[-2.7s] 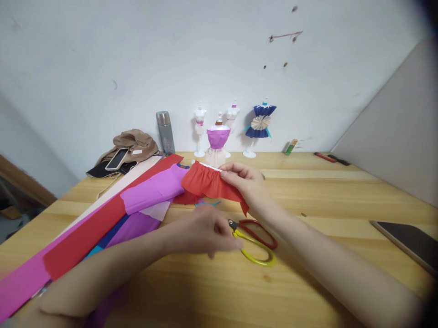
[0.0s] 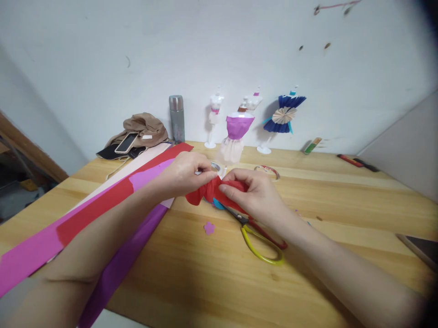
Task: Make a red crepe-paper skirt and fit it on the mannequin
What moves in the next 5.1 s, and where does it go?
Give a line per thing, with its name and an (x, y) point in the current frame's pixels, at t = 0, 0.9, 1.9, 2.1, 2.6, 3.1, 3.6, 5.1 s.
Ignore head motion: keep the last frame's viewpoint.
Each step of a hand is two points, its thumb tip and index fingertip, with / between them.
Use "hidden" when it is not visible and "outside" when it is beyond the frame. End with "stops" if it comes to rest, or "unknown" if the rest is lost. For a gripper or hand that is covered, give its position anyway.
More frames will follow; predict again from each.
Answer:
left hand: (215, 172)/(201, 181) (217, 176)/(210, 191) (218, 176)/(207, 186) (218, 176)/(206, 187) (221, 176)/(208, 188) (217, 176)/(203, 185) (217, 175)/(202, 184) (220, 178)/(207, 191)

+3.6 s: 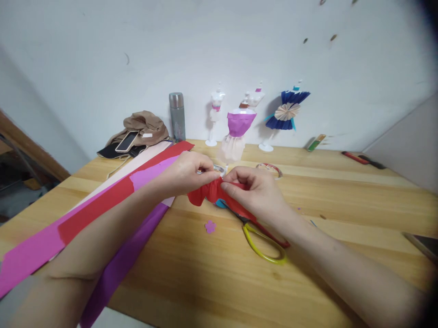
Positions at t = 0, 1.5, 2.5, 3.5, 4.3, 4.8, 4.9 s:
red crepe-paper skirt piece: (215, 191) (215, 191) (236, 167) (232, 183) (223, 209) stops
left hand: (218, 173)/(203, 183) (221, 176)/(208, 190) (244, 183)/(224, 200) (248, 237)/(225, 239) (241, 188)/(209, 198) (229, 190)/(208, 197) (228, 191)/(210, 199)
right hand: (221, 184)/(226, 191) (219, 180)/(229, 184) (243, 161)/(246, 162) (235, 177)/(237, 174) (225, 194)/(229, 196) (221, 194)/(225, 188) (224, 193)/(230, 186)

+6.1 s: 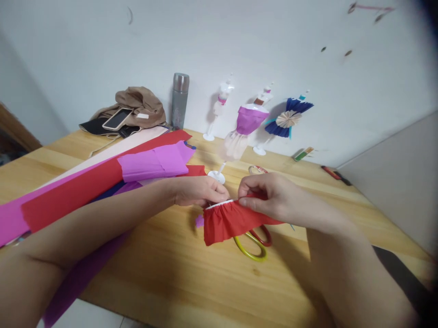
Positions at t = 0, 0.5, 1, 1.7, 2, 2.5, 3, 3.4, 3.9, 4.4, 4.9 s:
red crepe-paper skirt piece: (230, 220) (231, 208) (233, 199) (230, 194) (229, 192) (227, 191) (226, 191) (226, 190) (224, 192) (224, 182) (233, 162)
white double-sided tape roll: hidden (236, 186) (234, 173) (229, 168) (229, 167) (229, 166) (227, 166) (227, 166) (223, 165) hidden hidden
left hand: (237, 206)/(221, 208) (232, 193)/(228, 201) (231, 181)/(224, 192) (226, 176)/(222, 186) (225, 175)/(221, 184) (224, 175)/(222, 184) (226, 176)/(223, 186) (227, 174)/(222, 187) (226, 175)/(218, 188) (216, 146)/(205, 163) (233, 177)/(215, 188)
right hand: (239, 202)/(249, 207) (241, 194)/(250, 202) (239, 190)/(245, 197) (235, 189)/(238, 197) (236, 188)/(242, 199) (236, 185)/(240, 193) (232, 183)/(243, 193) (232, 181)/(239, 190) (227, 182)/(225, 176) (228, 174)/(230, 171) unknown

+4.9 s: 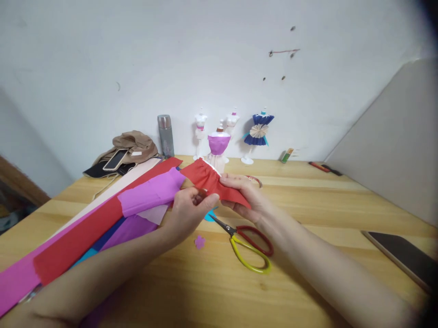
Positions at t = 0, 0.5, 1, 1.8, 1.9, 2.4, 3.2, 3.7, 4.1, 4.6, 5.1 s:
red crepe-paper skirt piece: (212, 182) (210, 183) (208, 184) (204, 216) (204, 219) (207, 218) (207, 204) (204, 198) (199, 196) (203, 197) (214, 201)
white double-sided tape roll: hidden hidden hidden (201, 194) (202, 196) (205, 196) (198, 182) (190, 185) (187, 179) (190, 182) (207, 179)
left hand: (214, 194)/(202, 208) (219, 200)/(209, 217) (215, 193)/(212, 213) (200, 185)/(193, 200) (202, 193)/(186, 210) (211, 206)/(198, 217) (203, 201)/(195, 207) (196, 195)/(184, 199) (192, 192)/(181, 195) (196, 195)/(185, 200) (205, 195)/(195, 203)

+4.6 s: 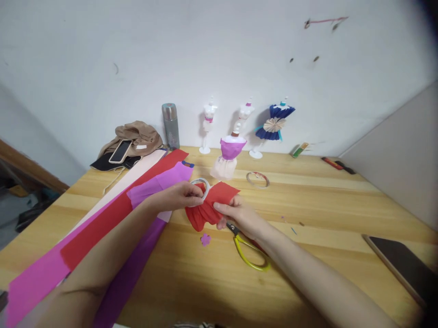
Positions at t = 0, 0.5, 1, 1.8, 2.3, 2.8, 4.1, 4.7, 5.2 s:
red crepe-paper skirt piece: (212, 206) (226, 220) (243, 220) (241, 218) (238, 217) (238, 216) (236, 214) (234, 212) (235, 208)
white double-sided tape roll: (199, 190) (219, 193) (240, 194) (241, 192) (238, 191) (235, 189) stops
left hand: (206, 204)/(194, 207) (216, 211)/(206, 217) (243, 206)/(223, 210) (243, 202)/(224, 206) (241, 201)/(223, 208) (238, 200)/(224, 209) (239, 202)/(226, 213) (239, 197)/(224, 208) (234, 195)/(228, 203)
right hand: (210, 206)/(214, 215) (295, 201)/(248, 206) (249, 209)/(256, 209) (246, 208)/(254, 215) (243, 208)/(252, 212) (244, 206)/(246, 209) (242, 204)/(250, 211) (239, 199)/(249, 212) (246, 200)/(253, 207)

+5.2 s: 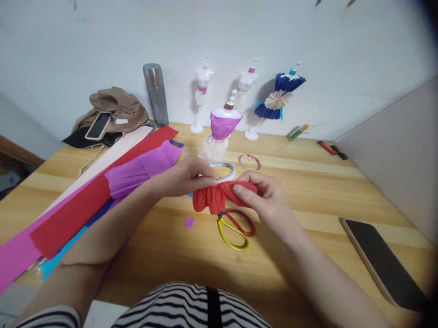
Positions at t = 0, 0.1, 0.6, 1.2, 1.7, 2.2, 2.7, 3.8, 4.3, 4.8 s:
red crepe-paper skirt piece: (218, 196) (218, 195) (212, 197) (217, 207) (214, 209) (217, 202) (217, 205) (216, 207) (200, 174) (179, 130)
white double-sided tape roll: (221, 172) (221, 171) (224, 170) (226, 181) (220, 182) (219, 174) (220, 175) (217, 175) (210, 159) (198, 135)
left hand: (218, 182)/(211, 190) (217, 181)/(210, 189) (217, 182)/(210, 192) (224, 195)/(215, 207) (223, 195)/(208, 209) (221, 187)/(206, 202) (219, 190)/(208, 203) (218, 192)/(207, 204) unknown
right hand: (230, 188)/(238, 195) (231, 187)/(237, 196) (223, 211)/(219, 203) (233, 197)/(225, 198) (234, 203)/(227, 203) (230, 191)/(236, 200) (237, 192)/(243, 199) (239, 193)/(247, 200) (241, 181)/(246, 185) (234, 224)/(232, 222)

